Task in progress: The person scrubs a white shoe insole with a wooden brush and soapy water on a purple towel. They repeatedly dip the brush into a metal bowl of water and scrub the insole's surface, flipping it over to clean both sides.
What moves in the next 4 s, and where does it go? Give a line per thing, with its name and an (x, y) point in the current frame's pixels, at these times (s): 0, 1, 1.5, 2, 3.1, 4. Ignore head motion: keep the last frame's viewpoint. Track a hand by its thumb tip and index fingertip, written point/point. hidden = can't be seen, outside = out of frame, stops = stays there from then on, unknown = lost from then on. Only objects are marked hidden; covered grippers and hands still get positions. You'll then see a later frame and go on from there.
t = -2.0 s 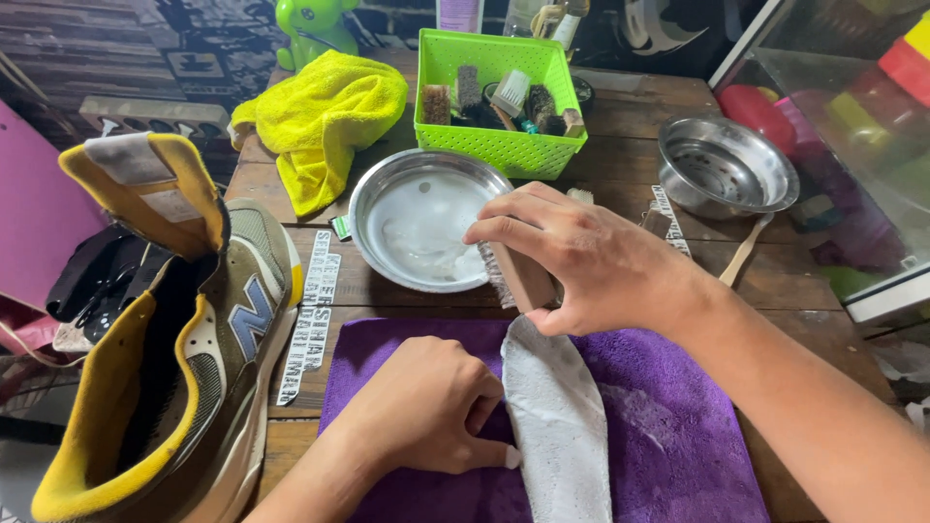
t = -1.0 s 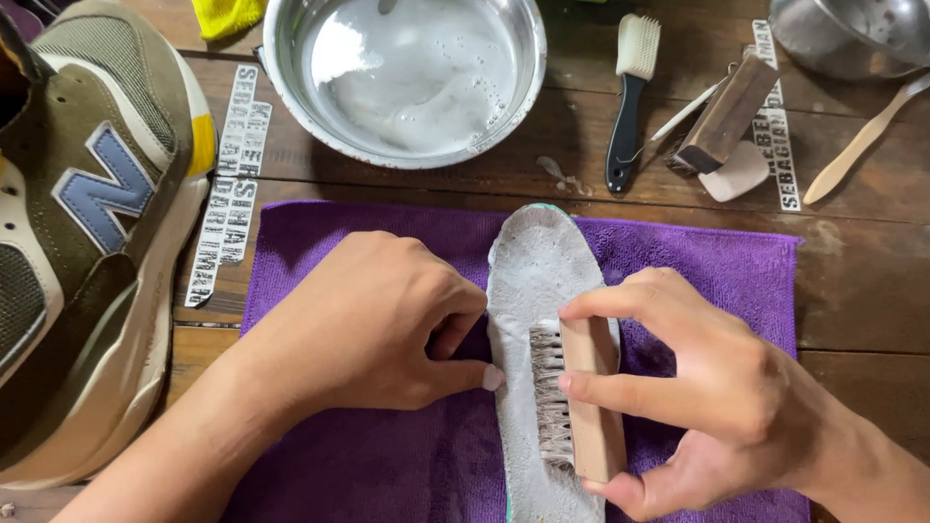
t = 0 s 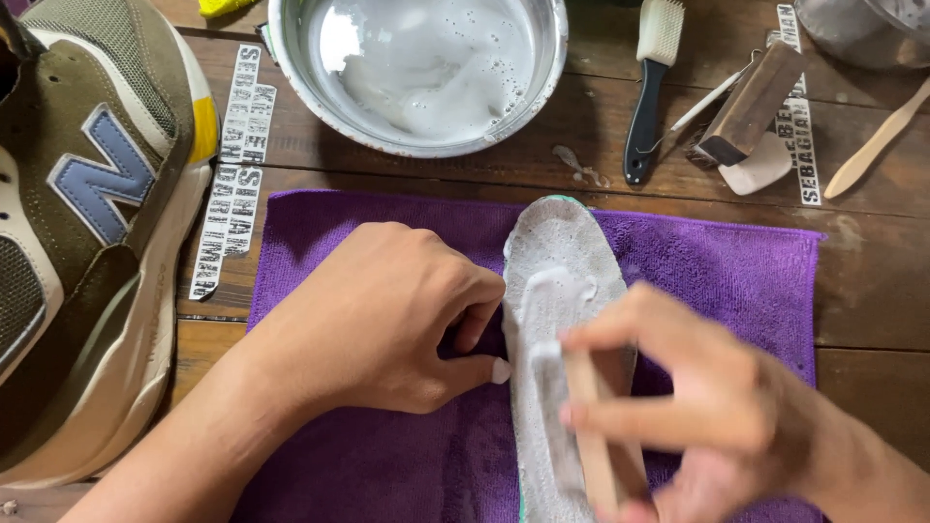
wooden scrub brush: (593, 429) (577, 521) (580, 507) (589, 392) (591, 303) (564, 315)
white shoe insole: (561, 366) (570, 374) (569, 376) (554, 388) (560, 377) (564, 375)
left hand: (489, 372)/(447, 351) (492, 375)/(448, 345) (493, 373)/(448, 345) (493, 374)/(448, 346) (494, 367)/(443, 340) (499, 373)/(492, 229)
right hand: (613, 517)/(575, 419) outside/(564, 521) outside/(539, 475) (580, 464)/(575, 380) (585, 384)/(575, 295) (554, 392)/(539, 312)

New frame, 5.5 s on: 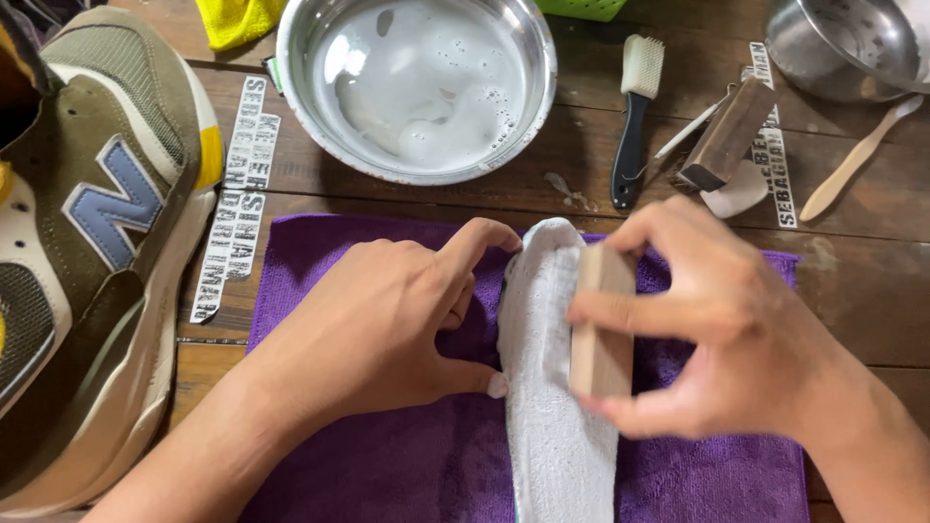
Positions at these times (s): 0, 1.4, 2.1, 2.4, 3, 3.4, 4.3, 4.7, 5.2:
wooden scrub brush: (599, 323) (641, 396) (596, 355) (570, 450) (594, 373) (606, 346) (614, 450) (605, 395) (624, 399)
right hand: (580, 399)/(569, 320) (642, 471)/(634, 384) (584, 424)/(578, 348) outside/(528, 434) (580, 442)/(570, 353) (590, 416)/(585, 334) (620, 461)/(562, 441) (584, 485)/(569, 390) (604, 479)/(594, 381)

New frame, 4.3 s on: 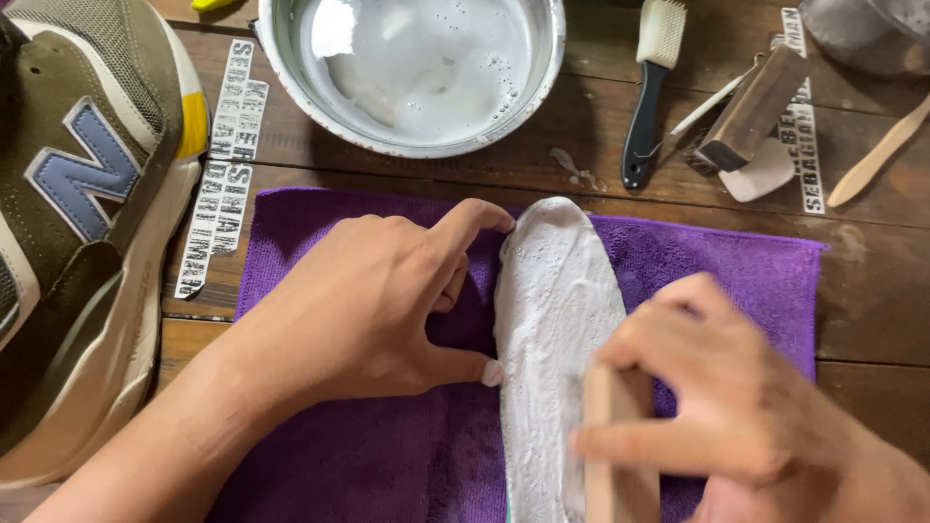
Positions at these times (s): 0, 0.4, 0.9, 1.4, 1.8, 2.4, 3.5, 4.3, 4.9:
wooden scrub brush: (613, 447) (606, 387) (626, 393) (562, 491) (583, 456) (681, 379) (657, 348) (653, 384) (642, 464)
white shoe insole: (552, 375) (551, 376) (553, 379) (567, 375) (562, 364) (549, 347) (546, 319) (562, 350) (560, 363)
left hand: (496, 385)/(501, 238) (498, 386)/(502, 238) (500, 386)/(508, 237) (496, 387)/(504, 239) (497, 391)/(508, 239) (480, 386)/(500, 242) (472, 371)/(495, 237) (508, 398)/(511, 243) (506, 397)/(512, 247)
right hand: (619, 459)/(558, 435) (580, 479)/(568, 381) (602, 474)/(595, 372) (552, 477)/(584, 498) (582, 459)/(621, 456) (688, 415)/(640, 381) (604, 377)/(667, 328) (630, 366)/(613, 369) (626, 490)/(597, 489)

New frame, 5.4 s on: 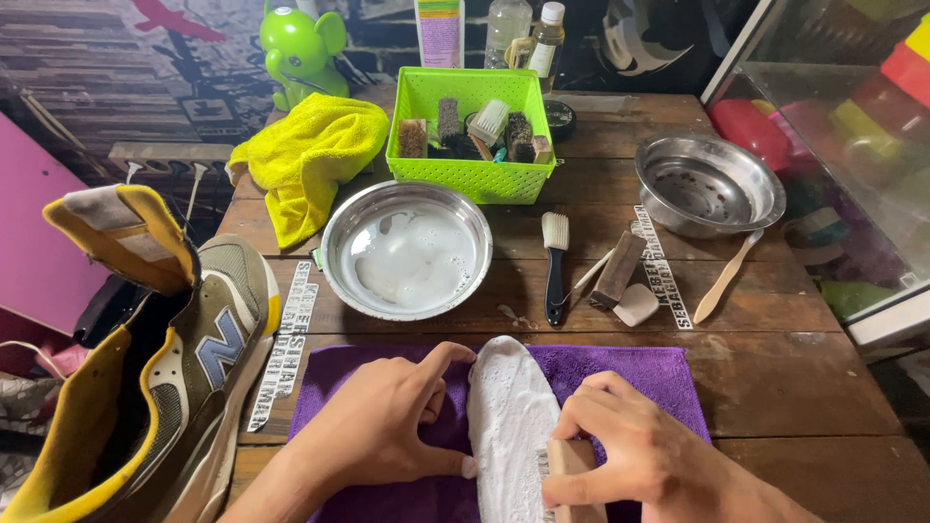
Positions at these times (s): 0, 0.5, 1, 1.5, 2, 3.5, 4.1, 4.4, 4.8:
wooden scrub brush: (571, 479) (566, 430) (563, 438) (561, 446) (574, 435) (578, 479) (568, 507) (578, 445) (576, 439)
white shoe insole: (514, 445) (508, 418) (510, 399) (507, 419) (513, 436) (517, 452) (517, 457) stops
left hand: (477, 481)/(473, 369) (463, 468)/(468, 359) (434, 411)/(465, 360) (473, 468)/(470, 362) (473, 469)/(472, 360) (478, 468)/(472, 358) (479, 466)/(470, 358) (475, 468)/(473, 357) (427, 425)/(478, 361)
right hand: (552, 478)/(539, 489) (552, 454)/(541, 451) (567, 419)/(578, 449) (558, 458)/(574, 445) (564, 502)/(550, 425) outside/(546, 472) outside (576, 516)/(556, 430) (572, 508)/(558, 427)

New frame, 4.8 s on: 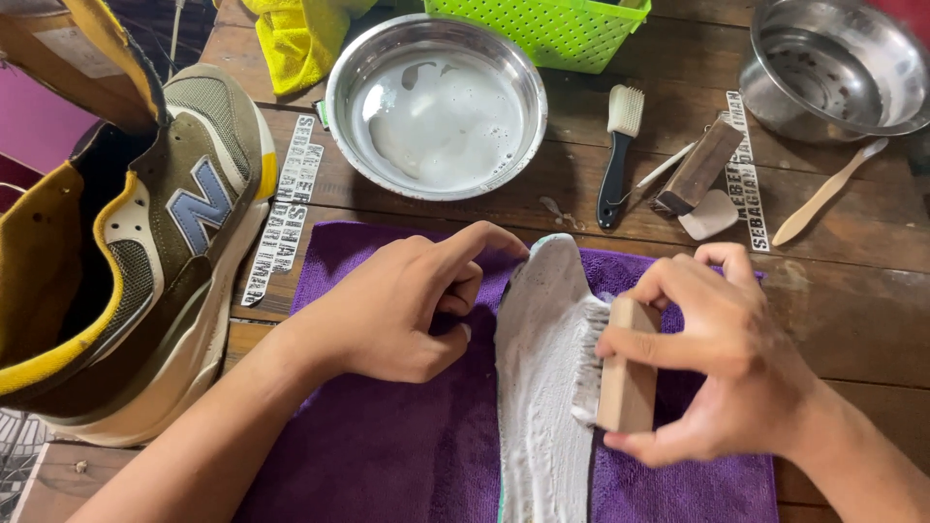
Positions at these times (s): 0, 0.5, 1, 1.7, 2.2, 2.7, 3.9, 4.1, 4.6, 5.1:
wooden scrub brush: (619, 366) (601, 412) (587, 469) (595, 436) (601, 437) (607, 436) (599, 389) (600, 389) (614, 364) (599, 356)
left hand: (449, 332)/(518, 266) (520, 278)/(531, 263) (519, 278)/(529, 261) (522, 279)/(530, 264) (522, 279)/(533, 265) (520, 280)/(531, 265) (520, 278)/(531, 262) (519, 279)/(531, 263) (520, 281)/(532, 264) (511, 284)/(516, 266)
right hand: (600, 436)/(601, 351) (584, 488)/(578, 393) outside/(563, 462) (591, 511)/(576, 421) (592, 507)/(580, 418) (600, 484)/(585, 416) (590, 405)/(579, 375) (591, 402)/(573, 378) (602, 384)/(587, 353) (594, 427)/(595, 296)

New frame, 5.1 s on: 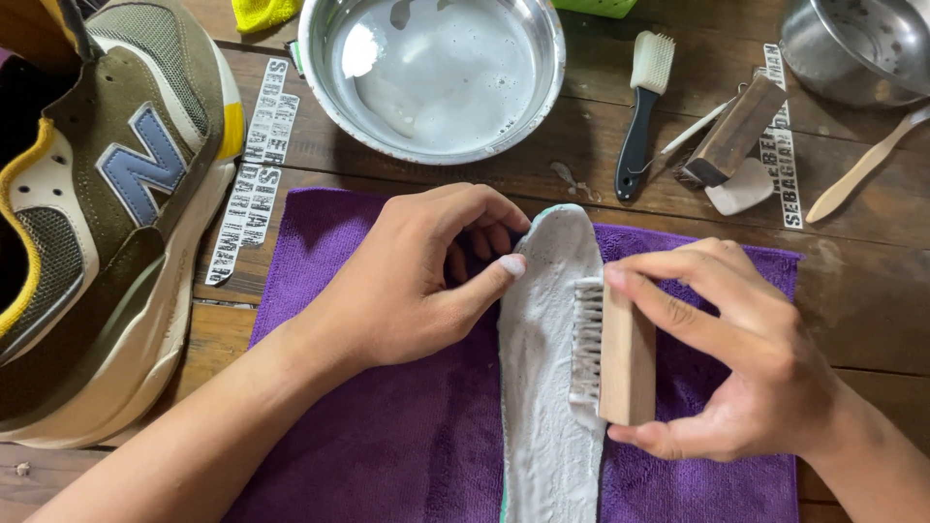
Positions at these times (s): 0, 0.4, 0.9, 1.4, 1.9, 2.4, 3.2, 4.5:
wooden scrub brush: (616, 349) (634, 355) (665, 375) (647, 295) (620, 305) (712, 300) hidden (694, 317)
white shoe insole: (549, 370) (553, 372) (557, 376) (553, 370) (552, 375) (560, 379) outside (563, 435)
left hand: (518, 265)/(524, 244) (521, 261)/(525, 246) (519, 247)/(523, 245) (519, 240)/(516, 249) (514, 246)/(514, 250) (523, 248)/(526, 247) (800, 306)/(774, 331) (424, 379)/(458, 327)
right hand: (607, 426)/(615, 280) (624, 427)/(617, 300) (660, 452)/(638, 330) (641, 386)/(668, 223) (615, 376)/(615, 257) (717, 373)/(707, 224) (706, 357)/(722, 301) (689, 380)/(665, 286)

